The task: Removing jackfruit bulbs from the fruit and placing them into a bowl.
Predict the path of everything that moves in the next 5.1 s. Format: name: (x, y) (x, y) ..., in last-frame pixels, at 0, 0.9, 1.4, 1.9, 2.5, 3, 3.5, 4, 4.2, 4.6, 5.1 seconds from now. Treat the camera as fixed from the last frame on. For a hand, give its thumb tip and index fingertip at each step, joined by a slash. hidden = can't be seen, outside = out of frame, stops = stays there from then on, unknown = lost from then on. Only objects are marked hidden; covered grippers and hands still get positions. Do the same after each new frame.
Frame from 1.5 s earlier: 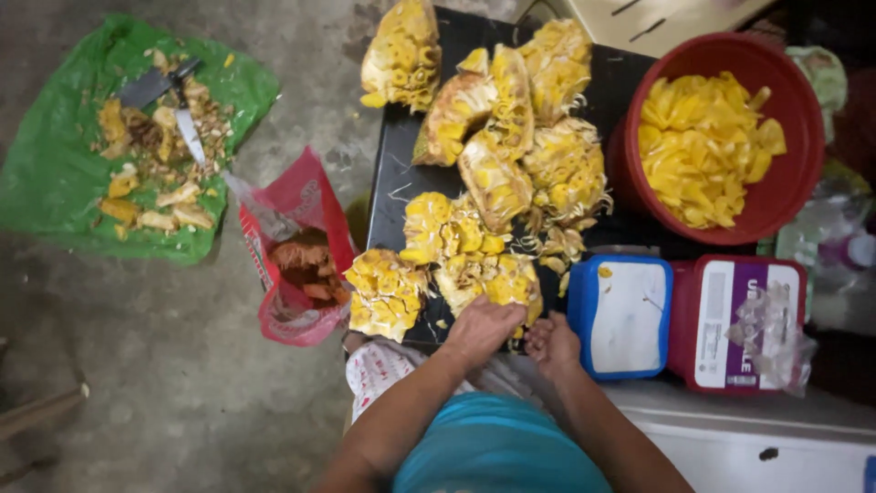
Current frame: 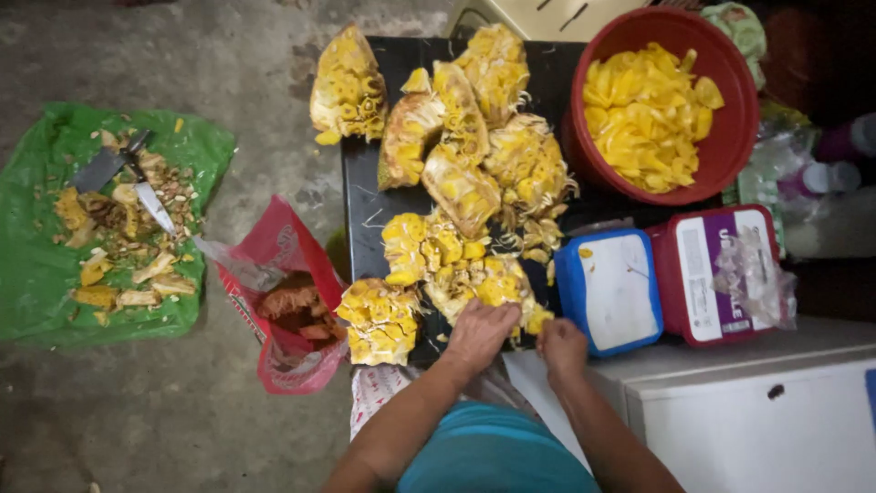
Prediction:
yellow jackfruit bulb: (537, 319) (562, 294) (530, 294) (695, 65) hidden hidden hidden hidden hidden hidden hidden
left hand: (505, 326)/(515, 315) (546, 296)/(560, 306) (508, 294)/(522, 297) (706, 90)/(679, 46) (487, 333)/(494, 302) (477, 337)/(492, 299) (476, 338)/(487, 298) (480, 332)/(486, 299) stops
right hand: (547, 320)/(543, 332) (561, 313)/(568, 292) (562, 257)/(568, 252) (554, 251)/(552, 237) (509, 291)/(510, 286) (518, 282)/(521, 276) (520, 271)/(518, 262) (502, 292)/(510, 282) (502, 290)/(507, 277) (508, 278)/(509, 277) (506, 294)/(516, 293)

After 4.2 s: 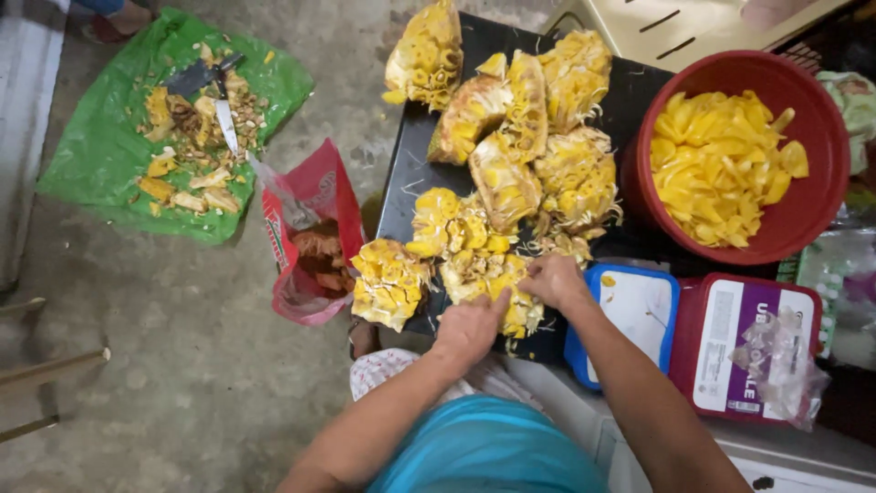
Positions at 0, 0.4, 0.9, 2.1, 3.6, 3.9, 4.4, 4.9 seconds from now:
jackfruit section with pale rind: (491, 288) (492, 289) (491, 286) (487, 288) (516, 331) stops
yellow jackfruit bulb: hidden hidden hidden hidden (607, 285) (594, 289) (576, 276) (569, 279)
left hand: (490, 316)/(504, 289) (489, 317)/(502, 290) (488, 314)/(502, 286) (523, 307)/(525, 299) (558, 291)/(559, 278) (588, 301)/(599, 286) (564, 275)/(570, 257) (557, 274)/(566, 258)
right hand: (522, 285)/(531, 274) (531, 275)/(533, 275) (524, 290)/(534, 292) (542, 287)/(548, 285) (638, 299)/(633, 287) (624, 298)/(621, 287) (604, 289)/(603, 277) (591, 280)/(598, 273)

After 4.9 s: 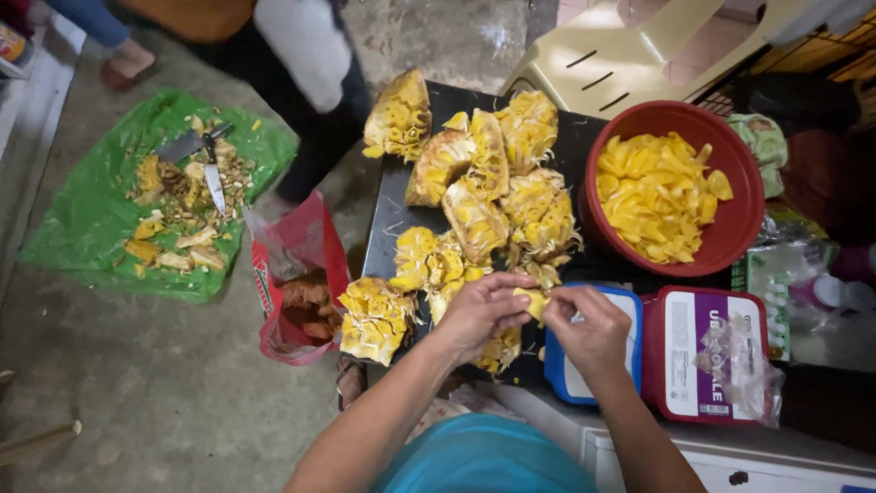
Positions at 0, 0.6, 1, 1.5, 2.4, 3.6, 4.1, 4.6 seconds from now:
yellow jackfruit bulb: (532, 301) (515, 296) (504, 298) (518, 294) (534, 297) hidden hidden hidden
left hand: (522, 298)/(529, 284) (506, 292)/(513, 277) (503, 300)/(505, 280) (520, 312)/(511, 265) (526, 304)/(528, 257) (493, 338)/(498, 322) (492, 362)/(493, 342) (489, 352)/(493, 341)
right hand: (551, 300)/(556, 293) (535, 304)/(535, 284) (552, 278)/(555, 272) (536, 295)/(529, 267) (548, 273)/(549, 273) (557, 307)/(555, 301) (511, 345)/(515, 342) (498, 340)/(518, 350)

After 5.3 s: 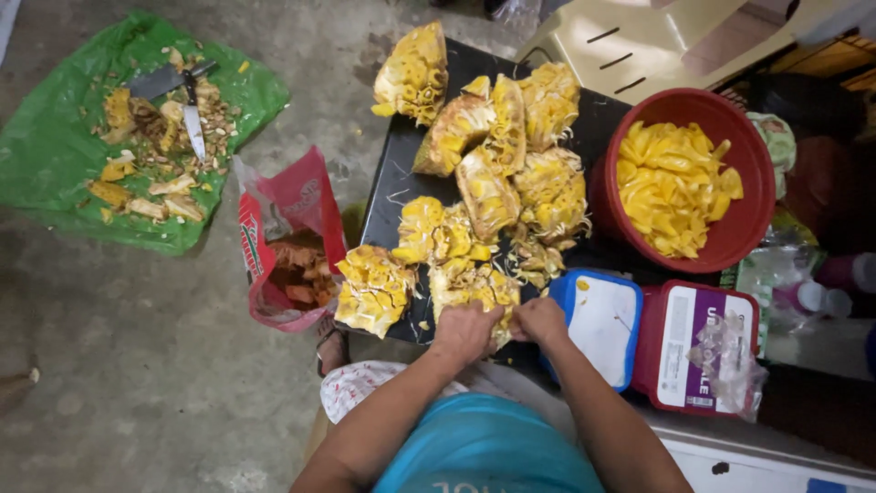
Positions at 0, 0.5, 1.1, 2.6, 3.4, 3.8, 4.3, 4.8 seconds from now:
right hand: (514, 310)/(518, 325) (510, 319)/(515, 331) (525, 324)/(531, 326) (503, 324)/(505, 327) (509, 314)/(522, 324) (516, 324)/(522, 330) (511, 324)/(521, 326) (527, 331)/(536, 331)

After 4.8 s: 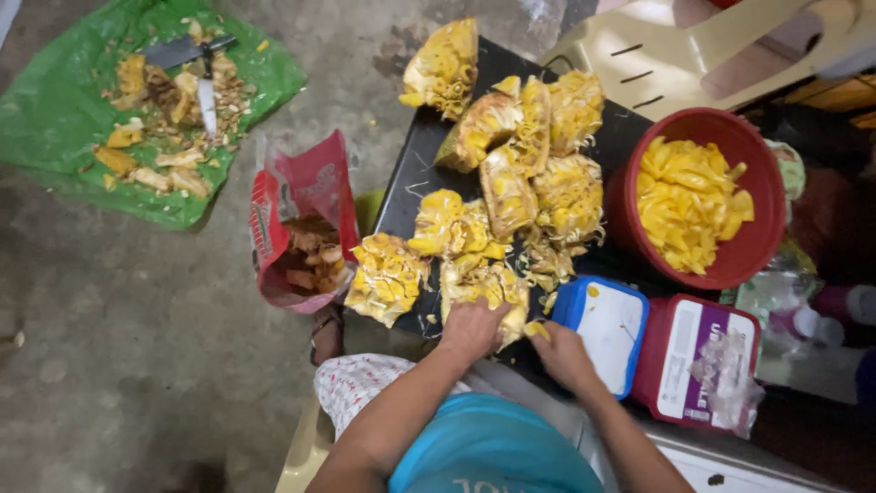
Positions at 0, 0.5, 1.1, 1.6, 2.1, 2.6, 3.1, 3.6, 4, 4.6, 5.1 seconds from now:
jackfruit section with pale rind: (485, 293) (491, 304) (491, 304) (491, 304) (491, 304) (491, 304) (491, 304) (491, 304) (495, 309) (485, 305) (485, 302)
yellow jackfruit bulb: (535, 330) (574, 307) (564, 289) (560, 286) (585, 286) (580, 289) (694, 265) hidden hidden hidden hidden
left hand: (497, 335)/(504, 307) (557, 298)/(561, 291) (551, 282)/(557, 280) (544, 269)/(552, 269) (554, 277)/(558, 274) (568, 286)/(563, 284) (569, 265)/(579, 257) (581, 249)/(594, 239) (507, 284)/(502, 278) (493, 339)/(509, 322) (492, 342)/(508, 323)
right hand: (534, 336)/(542, 336) (571, 325)/(567, 309) (564, 307)/(569, 294) (571, 298)/(567, 292) (603, 287)/(596, 277) (595, 292)/(592, 285) (712, 265)/(706, 252) (667, 253)/(669, 243) (519, 304)/(526, 296) (521, 311)/(527, 297) (523, 319)/(526, 308)

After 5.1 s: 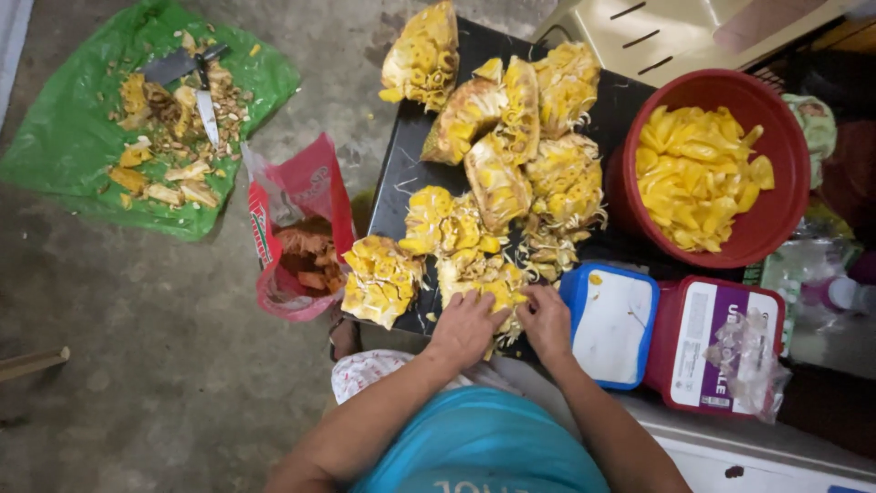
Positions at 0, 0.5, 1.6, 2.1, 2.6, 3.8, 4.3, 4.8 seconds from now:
yellow jackfruit bulb: hidden hidden hidden (512, 294) (549, 233) (549, 264) stops
left hand: (490, 331)/(507, 311) (490, 328)/(506, 311) (492, 336)/(501, 312) (486, 335)/(492, 304) (497, 325)/(502, 293) (537, 250)/(538, 257) (548, 247)/(553, 254) (546, 278)/(548, 260)
right hand: (524, 305)/(527, 294) (523, 298)/(525, 297) (521, 296)/(523, 291) (517, 290)/(520, 296) (567, 235)/(566, 229) (558, 274)/(543, 270) (567, 273)/(555, 268) (554, 266)/(547, 266)

